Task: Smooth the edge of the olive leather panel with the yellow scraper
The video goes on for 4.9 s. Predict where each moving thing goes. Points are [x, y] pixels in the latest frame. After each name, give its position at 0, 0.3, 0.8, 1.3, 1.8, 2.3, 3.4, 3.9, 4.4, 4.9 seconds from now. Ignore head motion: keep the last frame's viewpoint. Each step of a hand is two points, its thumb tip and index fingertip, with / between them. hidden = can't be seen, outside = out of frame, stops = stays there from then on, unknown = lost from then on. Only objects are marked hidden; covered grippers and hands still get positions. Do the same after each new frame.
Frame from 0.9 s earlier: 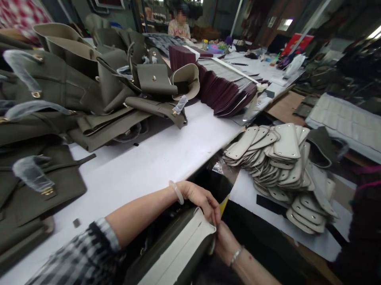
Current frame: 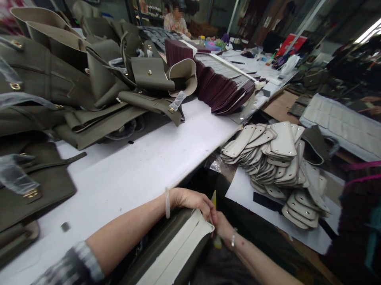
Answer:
yellow scraper: [245, 230] [255, 240] [226, 244] [225, 245] [216, 246] [200, 245] hidden [193, 200] [203, 203] [217, 207]
olive leather bag with white base: [177, 253] [179, 254] [181, 251] [179, 251] [182, 242] [174, 250] outside [179, 255] [183, 262] [185, 253]
left hand: [209, 224]/[216, 225] [210, 223]/[216, 221] [210, 222]/[218, 208] [214, 226]/[214, 220] [211, 224]/[215, 216] [208, 225]/[215, 209] [203, 224]/[204, 221] [200, 215]/[203, 222] [196, 217]/[197, 223] [192, 216]/[182, 195]

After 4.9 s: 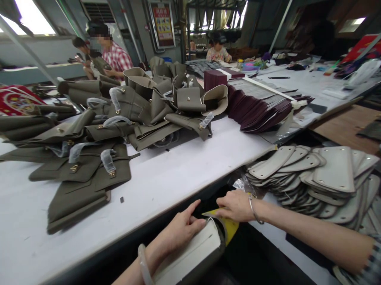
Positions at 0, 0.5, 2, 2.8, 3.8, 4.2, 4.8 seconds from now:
yellow scraper: [229, 222] [220, 213] [223, 231] [228, 222] [203, 211] [169, 246] [119, 275]
olive leather bag with white base: [193, 255] [198, 247] [192, 265] [179, 273] outside outside outside
left hand: [204, 223]/[199, 203] [204, 221]/[207, 208] [208, 225]/[208, 230] [203, 225]/[208, 224] [105, 275]/[129, 255] outside/[122, 284] outside/[106, 280]
right hand: [216, 214]/[224, 213] [201, 204]/[212, 203] [206, 212]/[216, 217] [228, 205]/[215, 213] [198, 222]/[198, 203] [151, 245]/[166, 239] outside/[115, 270]

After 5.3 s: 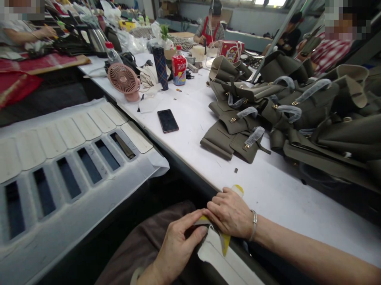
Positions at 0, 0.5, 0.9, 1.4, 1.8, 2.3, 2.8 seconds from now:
yellow scraper: [224, 227] [227, 228] [228, 245] [245, 234] [225, 211] [220, 217] [224, 215]
olive leather bag with white base: [226, 265] [227, 265] [231, 277] [238, 277] [234, 268] [232, 266] [234, 269]
left hand: [204, 229]/[208, 213] [205, 232]/[211, 218] [206, 235]/[215, 230] [208, 230]/[215, 221] [211, 231]/[221, 227] [211, 229]/[222, 230] [213, 230]/[223, 231]
right hand: [204, 211]/[214, 215] [207, 215]/[217, 219] [210, 222]/[218, 231] [237, 213]/[236, 230] [217, 216]/[212, 204] [211, 221]/[203, 209] [216, 229]/[205, 214]

